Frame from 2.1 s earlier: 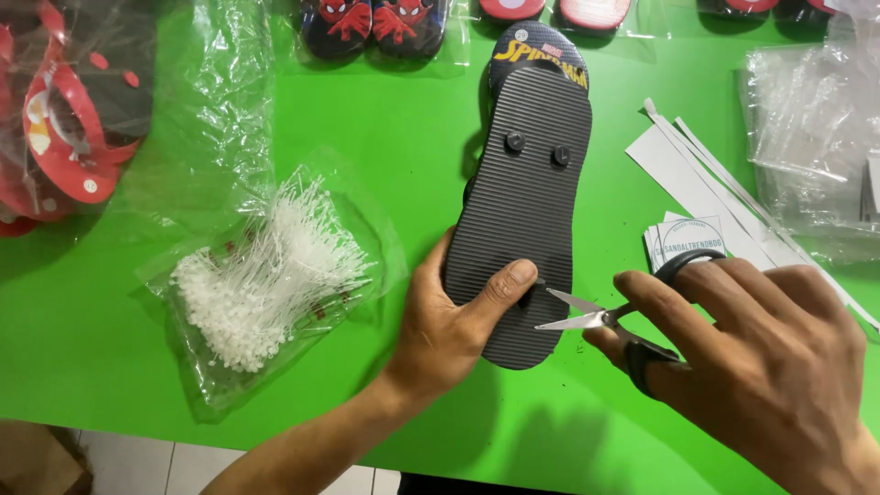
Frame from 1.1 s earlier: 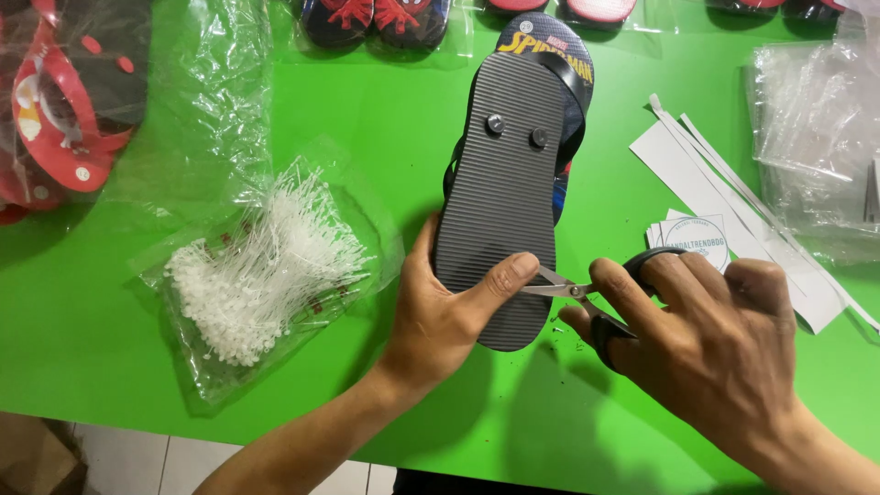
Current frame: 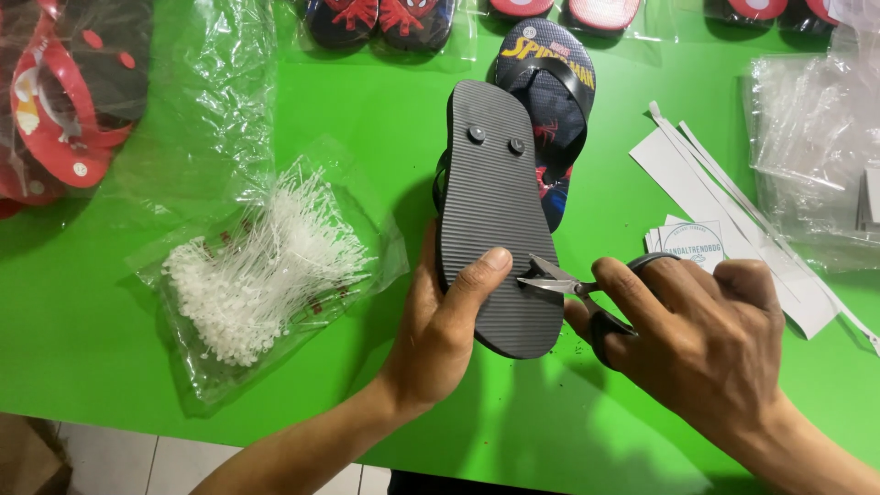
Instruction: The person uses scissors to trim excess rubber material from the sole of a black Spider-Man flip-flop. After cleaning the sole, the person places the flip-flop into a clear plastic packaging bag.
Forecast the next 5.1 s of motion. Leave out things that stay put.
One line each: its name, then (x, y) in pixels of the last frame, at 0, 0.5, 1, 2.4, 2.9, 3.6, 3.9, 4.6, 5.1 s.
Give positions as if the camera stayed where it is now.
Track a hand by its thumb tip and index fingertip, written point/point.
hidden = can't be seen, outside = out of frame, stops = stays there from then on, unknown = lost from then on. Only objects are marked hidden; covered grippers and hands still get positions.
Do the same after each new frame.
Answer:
black Spider-Man flip-flop: (495, 220) (494, 223) (497, 224) (505, 236) (497, 242) (489, 240) (486, 237) (501, 237) (491, 224)
black-handled scissors: (584, 289) (590, 287) (594, 288) (597, 296) (591, 294) (591, 304) (588, 299) (616, 322) (613, 264)
left hand: (494, 253)/(500, 218) (503, 258)/(502, 226) (511, 261)/(506, 221) (517, 375)/(534, 281) (493, 388)/(533, 287) (513, 383)/(527, 275) (514, 376)/(531, 276) (519, 389)/(533, 289) (499, 310)/(513, 260)
right hand: (568, 291)/(607, 273) (577, 287)/(607, 279) (595, 288)/(608, 278) (601, 354)/(576, 325) (601, 351)/(570, 320) (592, 372)/(577, 301) (587, 368)/(574, 305) (646, 323)/(629, 288) (565, 302)/(578, 256)

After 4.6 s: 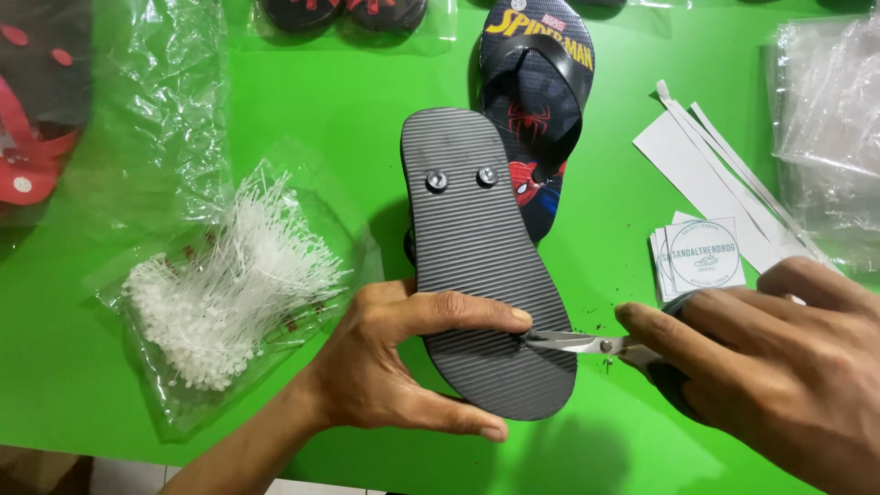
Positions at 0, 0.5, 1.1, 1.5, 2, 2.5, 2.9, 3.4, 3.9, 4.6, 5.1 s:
black Spider-Man flip-flop: (480, 261) (467, 249) (429, 226) (418, 231) (412, 240) (413, 246) stops
black-handled scissors: (615, 346) (610, 289) (508, 286) (512, 266) (550, 303) (532, 293) (536, 291) (520, 299) (529, 292) stops
left hand: (501, 438)/(517, 324) (476, 351)/(495, 288) (449, 306)/(457, 258) (441, 284)/(442, 287) (439, 279)/(436, 290) (437, 276)/(435, 290) (441, 277)/(438, 287) (436, 272)/(433, 285) stops
right hand: (648, 349)/(629, 309) (556, 330)/(570, 278) (477, 295)/(483, 263) (468, 292)/(488, 245) (561, 288)/(550, 260) (540, 283)/(541, 259) (546, 298)/(553, 266) (512, 301)/(549, 277) (547, 295)/(549, 271) (547, 297)/(552, 275) (510, 301)/(550, 280)

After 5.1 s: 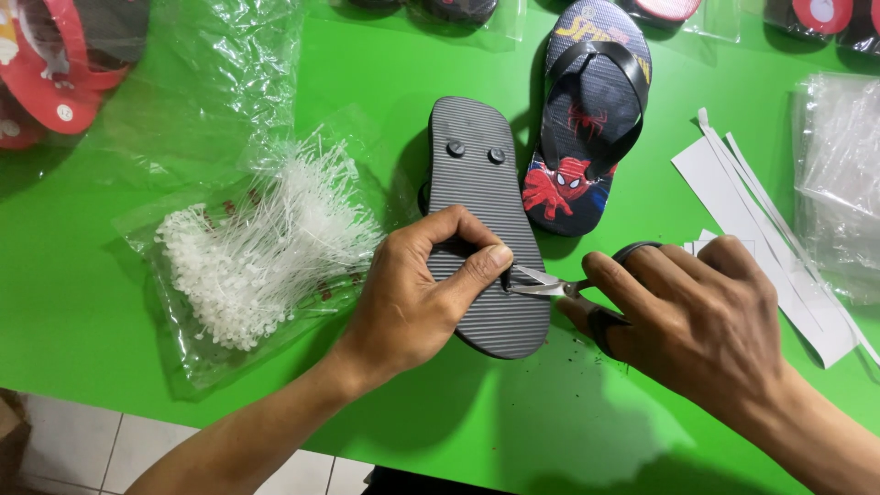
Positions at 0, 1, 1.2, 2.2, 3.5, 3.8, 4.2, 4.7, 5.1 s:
black Spider-Man flip-flop: (481, 227) (482, 228) (482, 227) (485, 228) (486, 230) (486, 229) (489, 227) (492, 221) (498, 176)
black-handled scissors: (573, 289) (572, 293) (571, 285) (568, 292) (574, 287) (570, 289) (572, 302) (613, 321) (621, 348)
left hand: (504, 249)/(498, 263) (505, 249)/(494, 263) (506, 248)/(496, 258) (508, 249)/(501, 259) (509, 251)/(502, 261) (509, 250)/(502, 260) (513, 254)/(508, 261) (502, 258)/(512, 260) (521, 281)/(523, 245)
right hand: (555, 291)/(598, 274) (593, 280)/(595, 277) (583, 286)/(594, 270) (554, 292)/(599, 280) (580, 279)/(596, 277) (584, 281)/(594, 280) (582, 298)/(592, 291) (578, 356)/(606, 296) (588, 356)/(612, 328)

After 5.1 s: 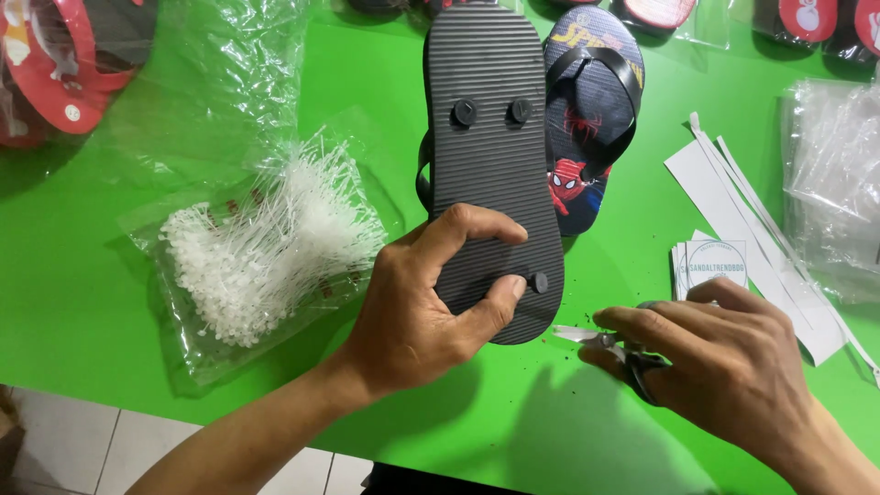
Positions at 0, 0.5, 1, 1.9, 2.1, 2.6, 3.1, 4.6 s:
black Spider-Man flip-flop: (492, 176) (520, 175) (546, 192) (558, 158) (536, 160) (597, 188) (515, 137) (494, 125)
black-handled scissors: (613, 345) (654, 319) (598, 294) (647, 266) (636, 279) (719, 245) (702, 236) (707, 161)
left hand: (514, 277)/(517, 242) (497, 293)/(517, 206) (551, 356)/(527, 247) (544, 312)/(444, 129) (525, 267)/(405, 84) (626, 351)/(538, 110) (484, 190)/(431, 67) (464, 206)/(401, 90)
right hand: (581, 353)/(604, 326) (595, 345)/(627, 299) (547, 324)/(565, 254) (571, 296)/(581, 245) (565, 297)/(578, 250) (647, 270)/(634, 235) (655, 297)/(681, 201) (529, 419)/(514, 377)

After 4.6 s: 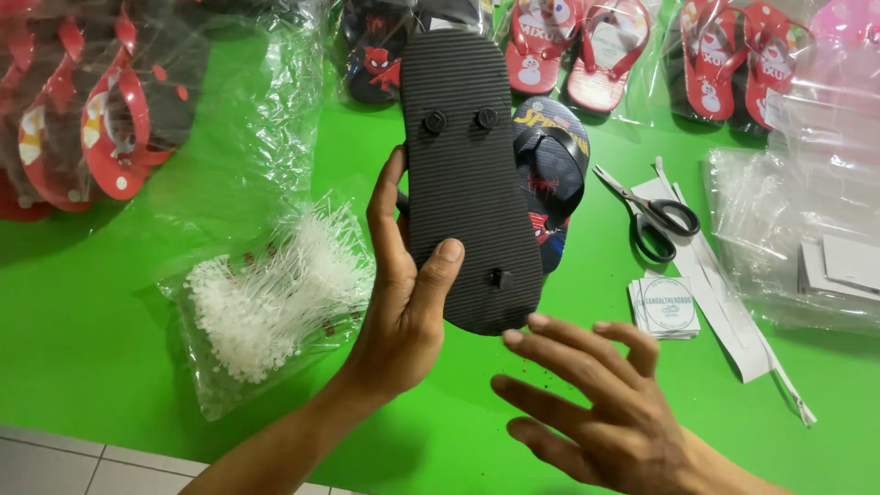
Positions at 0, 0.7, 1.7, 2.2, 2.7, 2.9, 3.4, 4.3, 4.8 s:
black Spider-Man flip-flop: (467, 183) (482, 192) (493, 185) (517, 193) (548, 217) (572, 241) (521, 345) (453, 202) (455, 204)
black Spider-Man flip-flop: (549, 183) (549, 183) (549, 183) (549, 183) (549, 183) (549, 183) (549, 183) (539, 200) (530, 204)
left hand: (447, 240)/(400, 160) (436, 264)/(422, 160) (474, 309)/(424, 164) (494, 306)/(443, 176) (503, 322)/(480, 193) (514, 337)/(518, 224) (530, 362)/(555, 349) (408, 280)/(470, 234) (460, 243)/(452, 147)
right hand: (510, 423)/(496, 385) (481, 383)/(465, 316) (526, 383)/(521, 287) (555, 321)/(527, 310) (541, 336)/(539, 301) (535, 340)/(535, 296) (564, 295)/(563, 281) (571, 180)/(575, 148) (559, 192)/(571, 148)

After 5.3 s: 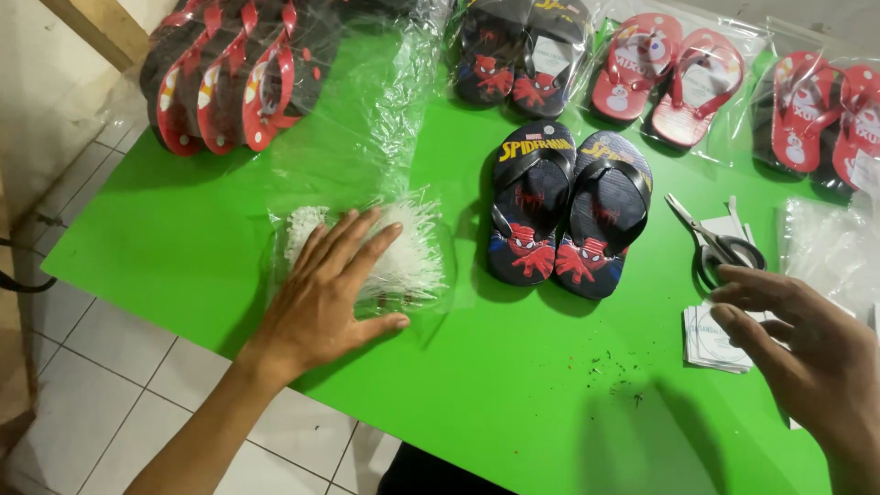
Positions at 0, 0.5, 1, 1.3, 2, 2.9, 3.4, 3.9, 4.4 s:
bag of white plastic tag fasteners: (364, 254) (329, 231) (320, 228) stops
left hand: (408, 323)/(395, 222) (301, 256)/(352, 228) (524, 259)/(563, 256) (599, 275)/(632, 275) (755, 339)/(771, 303) outside (697, 155)/(756, 76) (869, 302)/outside outside
right hand: (720, 320)/(725, 272) outside outside outside outside outside outside outside outside

